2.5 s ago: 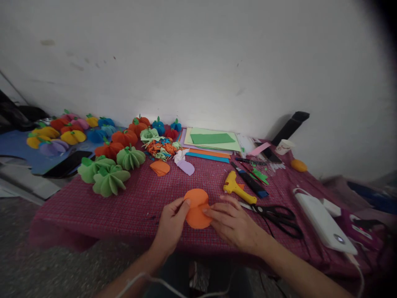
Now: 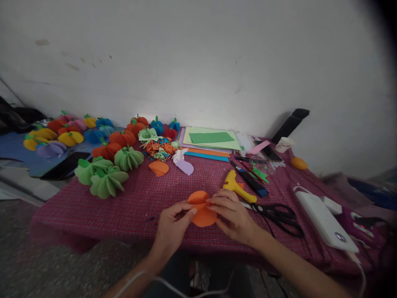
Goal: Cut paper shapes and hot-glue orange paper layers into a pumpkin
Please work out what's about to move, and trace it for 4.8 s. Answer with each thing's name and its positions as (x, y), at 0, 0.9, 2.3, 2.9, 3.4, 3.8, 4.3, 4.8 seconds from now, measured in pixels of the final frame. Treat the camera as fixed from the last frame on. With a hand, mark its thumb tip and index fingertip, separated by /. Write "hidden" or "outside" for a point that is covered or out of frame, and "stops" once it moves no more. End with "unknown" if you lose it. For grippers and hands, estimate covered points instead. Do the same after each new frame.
left hand: (197, 210)/(198, 208) (195, 204)/(197, 204) (197, 215)/(202, 203) (215, 255)/(209, 210) (215, 256)/(208, 210) (212, 259)/(208, 210) (206, 253)/(198, 208) (198, 236)/(193, 209)
right hand: (218, 216)/(207, 208) (212, 208)/(213, 194) (215, 205)/(212, 199) (212, 249)/(205, 212) (214, 263)/(206, 211) (216, 263)/(206, 211) (221, 249)/(212, 212) (207, 215)/(200, 204)

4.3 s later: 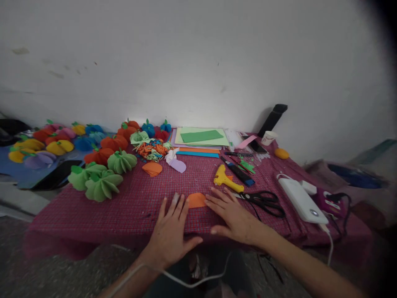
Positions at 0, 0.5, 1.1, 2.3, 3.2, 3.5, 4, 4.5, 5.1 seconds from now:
folded orange paper pumpkin piece: (196, 200) (195, 200) (196, 197) (195, 198) (205, 213) (205, 210) (204, 210) (204, 210) (197, 197)
left hand: (200, 238)/(191, 201) (192, 225)/(186, 202) (199, 220)/(196, 202) (189, 214)/(183, 190) (203, 204)/(208, 190) (179, 203)/(175, 182) (182, 205)/(178, 181) (183, 216)/(183, 187) (183, 223)/(184, 192)
right hand: (212, 233)/(204, 203) (200, 206)/(192, 197) (206, 203)/(198, 197) (202, 197)/(197, 188) (212, 216)/(202, 210) (212, 216)/(203, 210) (213, 218)/(203, 212) (213, 217)/(203, 213) (207, 199)/(199, 191)

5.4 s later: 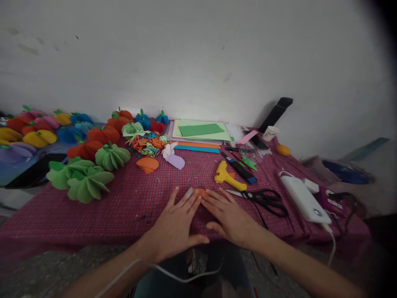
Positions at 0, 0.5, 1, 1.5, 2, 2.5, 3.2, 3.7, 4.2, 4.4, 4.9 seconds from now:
left hand: (208, 244)/(205, 199) (212, 247)/(207, 203) (199, 231)/(190, 197) (201, 229)/(194, 199) (192, 219)/(188, 203) (196, 221)/(193, 202) (212, 238)/(199, 198) (197, 222)/(197, 209) (215, 234)/(201, 203) (216, 234)/(200, 204) (218, 235)/(201, 208)
right hand: (209, 224)/(202, 201) (217, 220)/(210, 203) (208, 202)/(204, 197) (207, 202)/(202, 196) (203, 197)/(200, 196) (203, 200)/(199, 197) (215, 216)/(208, 192) (230, 184)/(227, 174) (232, 186)/(227, 176) (234, 184)/(229, 172) (231, 187)/(225, 183)

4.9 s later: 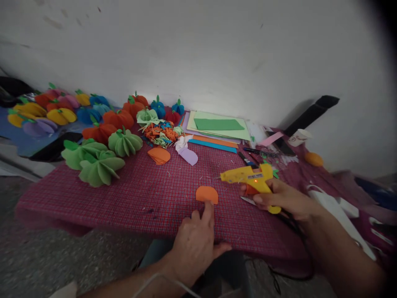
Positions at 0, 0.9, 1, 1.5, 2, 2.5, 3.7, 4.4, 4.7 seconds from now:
yellow hot glue gun: (253, 178) (225, 186) (225, 187) (225, 188) (224, 188) (225, 186) (225, 186) (226, 181) (229, 180)
right hand: (254, 197)/(244, 189) (227, 203)/(235, 209) (226, 204)/(236, 210) (226, 204)/(237, 213) (226, 205)/(236, 212) (225, 203)/(236, 209) (225, 202)/(237, 210) (225, 197)/(238, 205) (227, 195)/(241, 204)

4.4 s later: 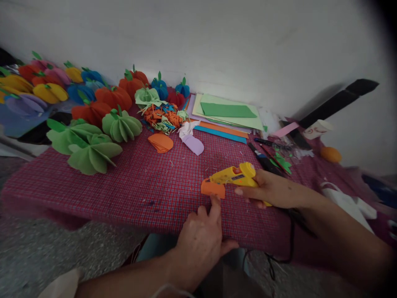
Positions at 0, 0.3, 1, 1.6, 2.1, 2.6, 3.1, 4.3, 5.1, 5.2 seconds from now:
yellow hot glue gun: (239, 175) (242, 175) (243, 175) (251, 177) (258, 182) (261, 190) (264, 194) (255, 178) (241, 174) (242, 174)
right hand: (235, 194)/(250, 203) (238, 192)/(253, 202) (240, 192)/(255, 202) (248, 194)/(266, 205) (255, 199)/(274, 210) (260, 208)/(277, 220) (262, 213)/(279, 225) (252, 195)/(269, 207) (239, 190)/(251, 200) (240, 190)/(252, 200)

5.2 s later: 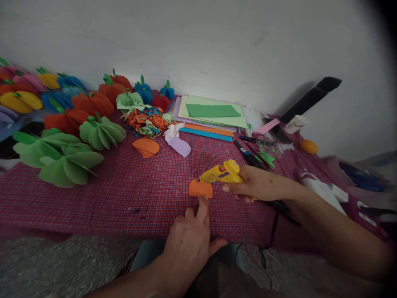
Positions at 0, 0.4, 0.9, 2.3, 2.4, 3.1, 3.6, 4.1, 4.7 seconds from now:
yellow hot glue gun: (225, 173) (235, 175) (242, 182) (242, 181) (241, 179) (224, 173) (218, 180) (240, 173) (238, 161)
left hand: (220, 239)/(205, 203) (219, 238)/(205, 201) (220, 238)/(205, 202) (220, 239)/(205, 205) (220, 238)/(205, 204) (220, 239)/(204, 205) (220, 239)/(204, 204) (226, 241)/(206, 205) (159, 158)/(152, 150)
right hand: (223, 189)/(235, 197) (232, 191)/(249, 201) (241, 202)/(259, 210) (241, 201)/(258, 210) (239, 199)/(258, 208) (222, 189)/(237, 198) (216, 198)/(230, 206) (235, 192)/(232, 181) (238, 168)/(238, 157)

